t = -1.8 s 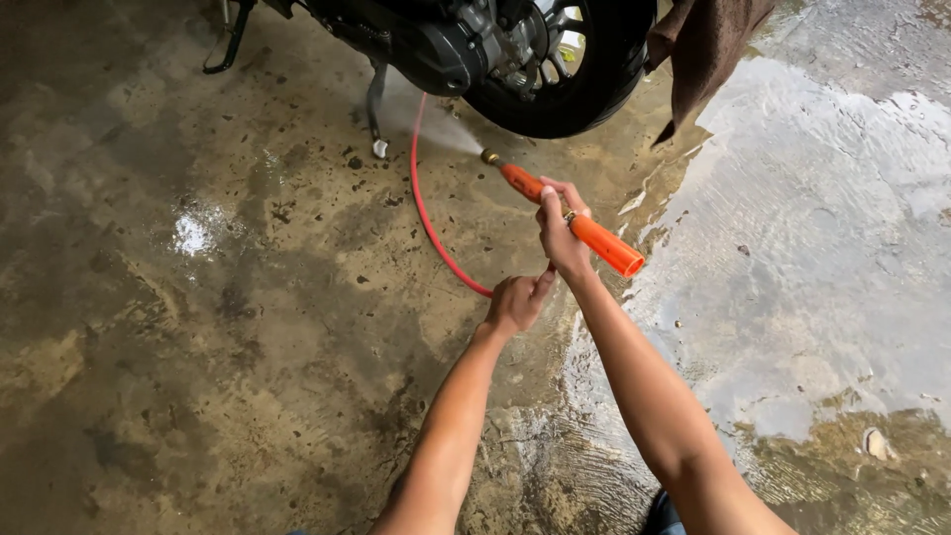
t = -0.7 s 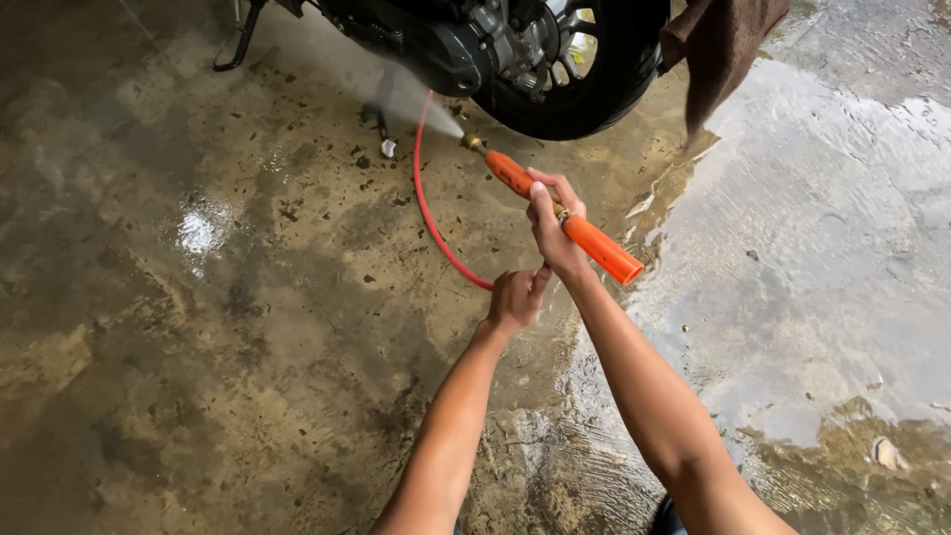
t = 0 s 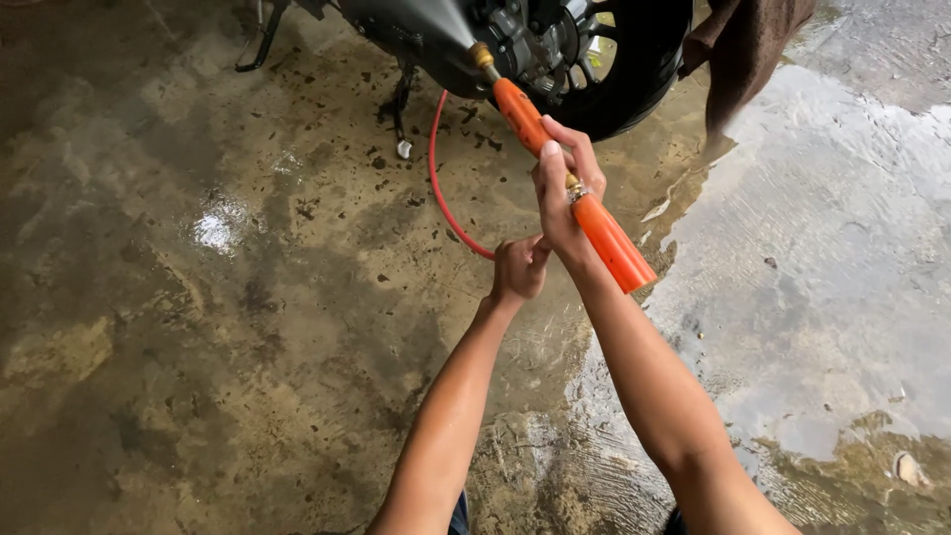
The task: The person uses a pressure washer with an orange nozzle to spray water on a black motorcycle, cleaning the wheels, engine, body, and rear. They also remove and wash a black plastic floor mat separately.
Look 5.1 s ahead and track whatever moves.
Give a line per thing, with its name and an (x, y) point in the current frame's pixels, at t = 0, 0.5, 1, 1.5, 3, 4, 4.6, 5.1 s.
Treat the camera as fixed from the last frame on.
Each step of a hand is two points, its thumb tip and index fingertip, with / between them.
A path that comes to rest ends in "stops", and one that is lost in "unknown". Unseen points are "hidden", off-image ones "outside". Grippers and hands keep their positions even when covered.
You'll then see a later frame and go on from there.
orange spray gun: (571, 183) (549, 190) (564, 188) (555, 184) (654, 205) (638, 195) (604, 196) (581, 196)
red hose: (447, 214) (452, 226) (442, 222) (445, 222) (470, 238) (468, 235) (463, 237) (446, 238)
left hand: (552, 236)/(531, 267) (551, 255)/(536, 290) (548, 248)/(531, 280) (548, 247)/(531, 279) (607, 268)/(580, 293) (597, 265)/(575, 294) (584, 269)/(566, 302) (565, 271)/(549, 301)
right hand: (552, 146)/(543, 120) (527, 163)/(517, 147) (544, 159)/(532, 135) (531, 155)/(521, 133) (649, 178)/(640, 178) (633, 172)/(619, 174) (588, 176)/(574, 170) (566, 178)/(552, 175)

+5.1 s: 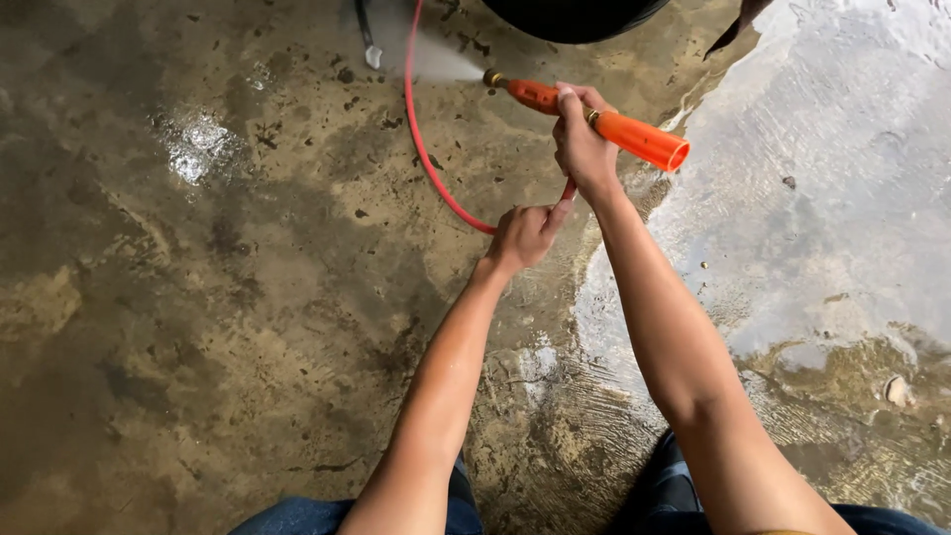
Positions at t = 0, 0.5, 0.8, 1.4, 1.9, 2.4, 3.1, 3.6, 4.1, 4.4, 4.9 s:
orange spray gun: (587, 116) (586, 118) (593, 117) (690, 115) (814, 64) (834, 98) (826, 103) (830, 121) (771, 108) (761, 67) (708, 58)
red hose: (429, 171) (426, 173) (426, 171) (468, 166) (539, 139) (572, 140) (562, 147) (614, 190) (596, 181) (578, 150) (527, 142)
left hand: (566, 207)/(547, 238) (561, 207)/(540, 243) (564, 207)/(545, 237) (628, 204)/(597, 230) (735, 168)/(693, 199) (761, 185)/(732, 207) (717, 202)/(689, 216) (658, 49)/(637, 42) (643, 14)/(624, 21) outside/(590, 7) (547, 21)/(553, 7)
right hand: (569, 93)/(553, 89) (568, 96)/(551, 90) (577, 94)/(561, 89) (680, 91)/(666, 96) (796, 39)/(781, 80) (824, 77)/(801, 92) (821, 85)/(796, 95) (824, 99)/(796, 106) (765, 81)/(744, 87) (742, 39)/(728, 46) (699, 18)/(676, 12)

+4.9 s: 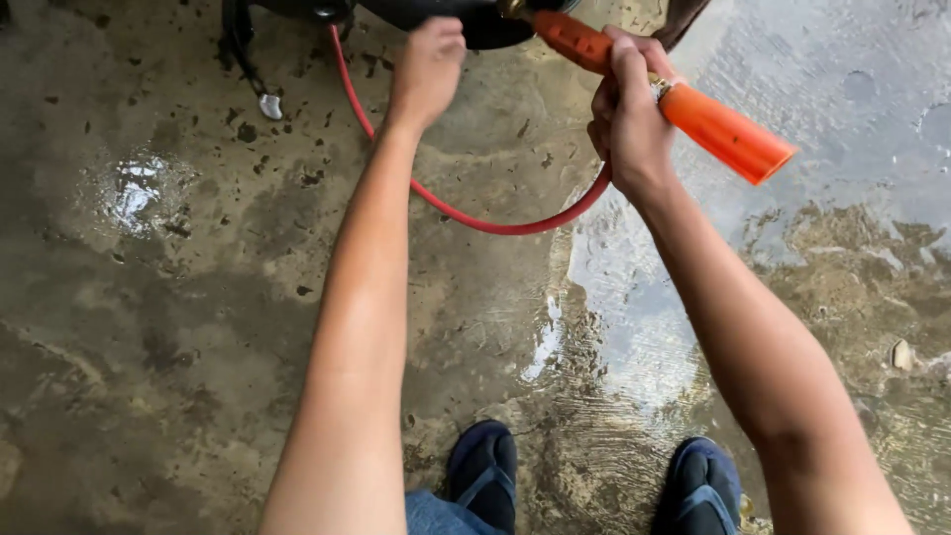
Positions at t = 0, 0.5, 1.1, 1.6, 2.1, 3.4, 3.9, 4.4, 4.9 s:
orange spray gun: (651, 86) (607, 116) (559, 120) (555, 93) (558, 28) (558, 133) (568, 127) stops
red hose: (461, 217) (431, 247) (407, 251) (401, 233) (406, 229) (407, 249) stops
left hand: (455, 42)/(459, 23) (411, 52)/(406, 28) (390, 85)/(392, 56) (394, 36)/(395, 15) (419, 41)/(433, 35) (394, 84)/(393, 72) (395, 82)/(397, 76) stops
right hand: (631, 44)/(601, 32) (581, 76)/(554, 60) (543, 82)/(518, 69) (527, 46)/(506, 29) outside/(506, 10) (550, 98)/(524, 79) stops

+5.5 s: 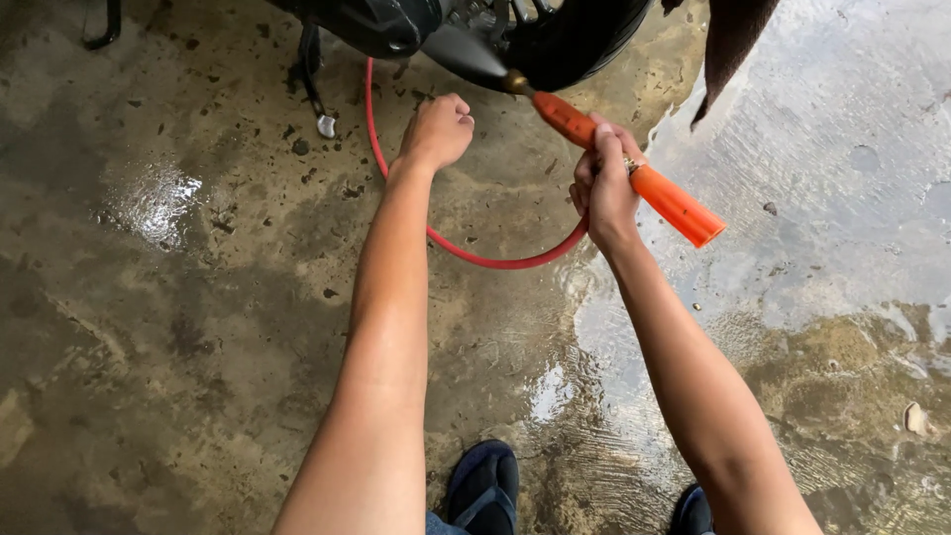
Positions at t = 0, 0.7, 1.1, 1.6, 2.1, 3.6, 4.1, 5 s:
orange spray gun: (621, 158) (620, 154) (653, 143) (760, 36) (745, 31) outside outside outside
red hose: (462, 256) (473, 258) (480, 258) (499, 221) (533, 221) (597, 174) (616, 146) outside
left hand: (462, 122)/(465, 119) (454, 124)/(454, 119) (456, 112)/(460, 105) (501, 117)/(518, 98) (488, 223)/(522, 199) (820, 259)/(784, 260) (807, 199)/(783, 205) outside
right hand: (611, 130)/(587, 115) (606, 121)/(581, 114) (632, 108)/(606, 97) outside outside/(650, 43) outside outside outside

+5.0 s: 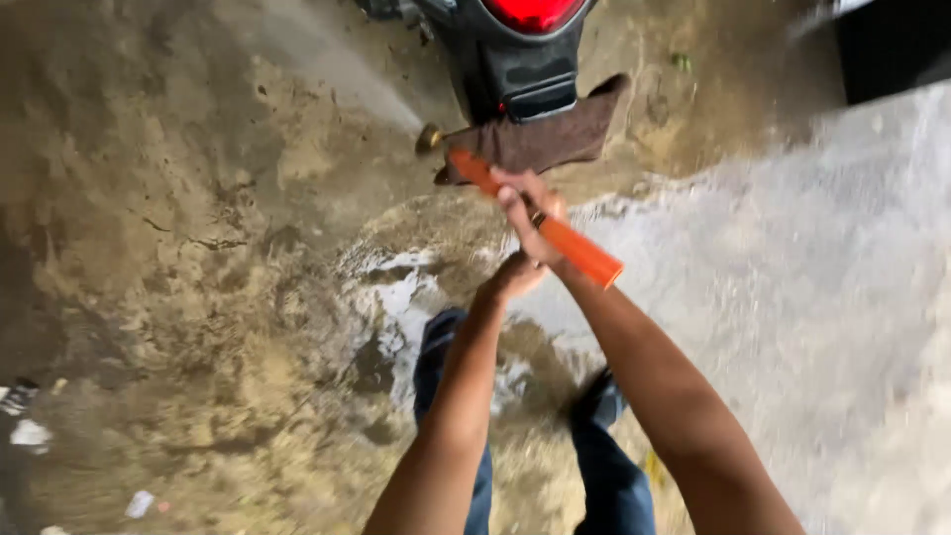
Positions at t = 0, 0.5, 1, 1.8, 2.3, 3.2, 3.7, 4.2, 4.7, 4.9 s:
orange spray gun: (529, 213) (751, 276) (949, 314) outside hidden outside outside outside outside outside
red hose: (543, 208) (634, 222) (718, 240) (704, 146) (830, 52) outside outside outside outside outside
left hand: (550, 263)/(551, 255) (697, 298)/(691, 291) (824, 339)/(793, 333) (832, 201)/(805, 194) outside outside outside outside outside outside
right hand: (501, 198)/(490, 182) (720, 244)/(701, 222) (904, 277)/(859, 248) outside unknown

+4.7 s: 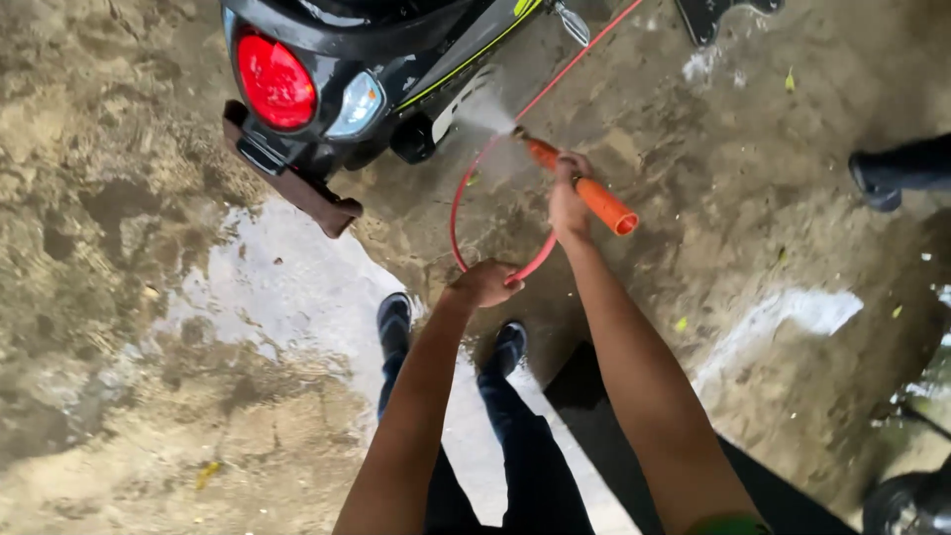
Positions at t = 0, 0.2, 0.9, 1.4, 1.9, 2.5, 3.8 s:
orange spray gun: (574, 178) (577, 178) (590, 158) (591, 148) (574, 169) (607, 162) (783, 99)
red hose: (453, 220) (462, 222) (493, 219) (520, 205) (526, 214) (503, 190) (593, 161)
left hand: (519, 287)/(517, 284) (534, 285)/(529, 285) (558, 264)/(545, 264) (582, 259)/(574, 266) (579, 280)/(566, 282) (554, 254)/(545, 256) (687, 228)/(669, 233)
right hand: (562, 158)/(556, 154) (567, 161)/(558, 162) (580, 138)/(574, 127) (582, 133)/(572, 127) (560, 153)/(555, 147) (603, 136)/(599, 125) (781, 61)/(764, 37)

